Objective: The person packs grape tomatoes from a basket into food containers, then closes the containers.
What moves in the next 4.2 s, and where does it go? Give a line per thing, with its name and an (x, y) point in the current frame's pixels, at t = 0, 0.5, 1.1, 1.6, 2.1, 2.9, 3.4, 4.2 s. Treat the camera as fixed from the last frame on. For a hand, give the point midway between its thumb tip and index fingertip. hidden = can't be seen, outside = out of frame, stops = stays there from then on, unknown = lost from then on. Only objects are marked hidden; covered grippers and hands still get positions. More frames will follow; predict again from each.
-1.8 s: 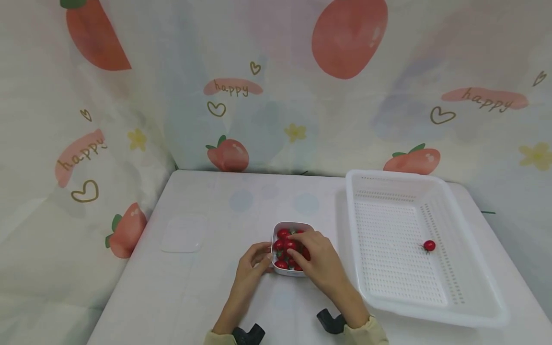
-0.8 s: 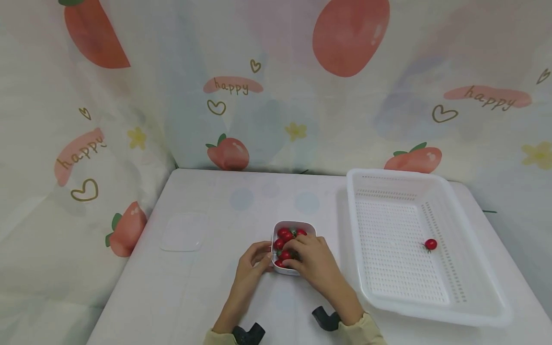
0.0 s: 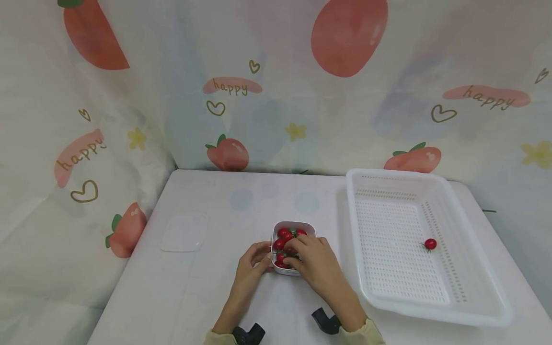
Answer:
right hand: (295, 256) (304, 251) (352, 243) (388, 241) (415, 241) (432, 250) (429, 246) (433, 245)

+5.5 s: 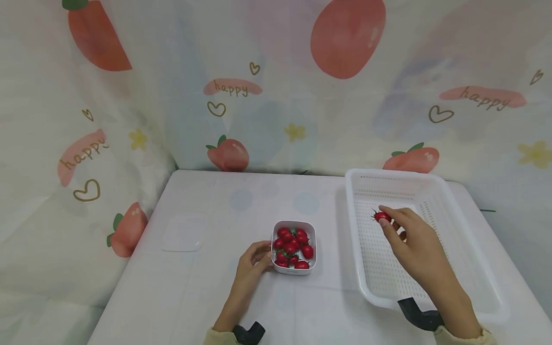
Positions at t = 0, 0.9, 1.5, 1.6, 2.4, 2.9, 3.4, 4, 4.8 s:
red grape tomato: (382, 217) (318, 236) (304, 249) (303, 251) (302, 252) (302, 250) (303, 253) stops
left hand: (282, 248) (281, 248) (281, 248) (281, 248) (281, 248) (273, 246) (244, 240) (201, 233) (179, 227)
right hand: (387, 217) (325, 234) (311, 247) (311, 249) (308, 252) (309, 244) (290, 233) (248, 233) (230, 230)

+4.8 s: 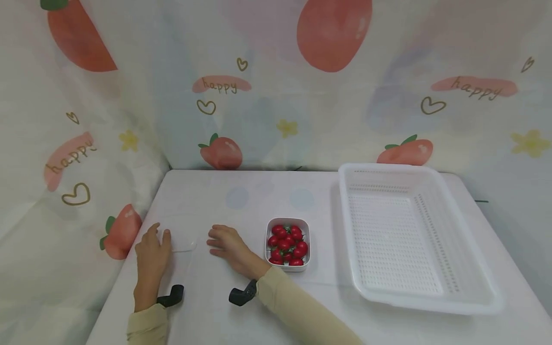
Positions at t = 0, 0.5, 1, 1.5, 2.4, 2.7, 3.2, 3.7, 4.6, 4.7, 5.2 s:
translucent square plastic lid: (179, 233) (178, 233) (177, 235) (185, 232) (238, 216) (258, 222) (278, 229) (288, 240) stops
left hand: (173, 228) (169, 228) (167, 228) (167, 220) (222, 219) (241, 220) (263, 224) (275, 229) (272, 222) (273, 220) (270, 229)
right hand: (223, 229) (216, 227) (214, 228) (222, 218) (278, 214) (296, 220) (314, 235) (320, 250) (326, 251) (325, 251) (324, 240)

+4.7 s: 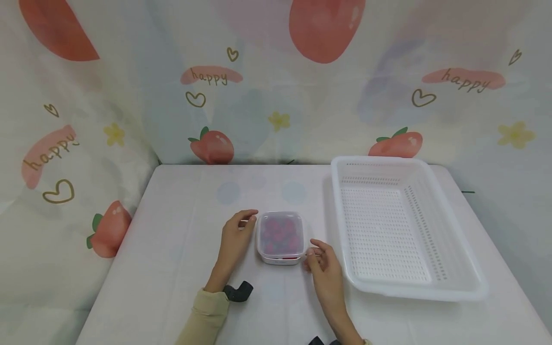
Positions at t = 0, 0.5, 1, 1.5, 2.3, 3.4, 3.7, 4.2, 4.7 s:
left hand: (267, 215) (263, 224) (263, 246) (266, 249) (273, 216) (276, 211) (279, 211) (282, 212) (276, 211)
right hand: (319, 244) (317, 233) (312, 218) (308, 215) (308, 213) (306, 213) (303, 212) (302, 212) (309, 215)

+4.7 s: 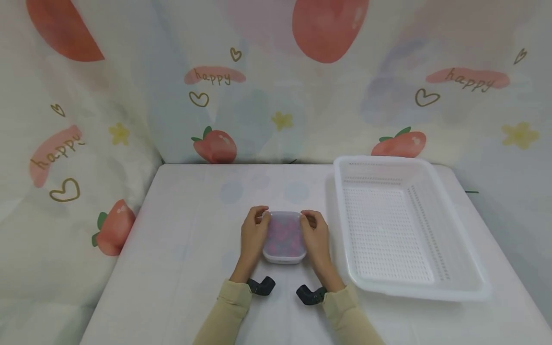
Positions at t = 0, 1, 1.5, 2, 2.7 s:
left hand: (279, 210) (271, 224) (269, 229) (273, 237) unknown
right hand: (311, 214) (316, 230) (317, 234) (314, 240) unknown

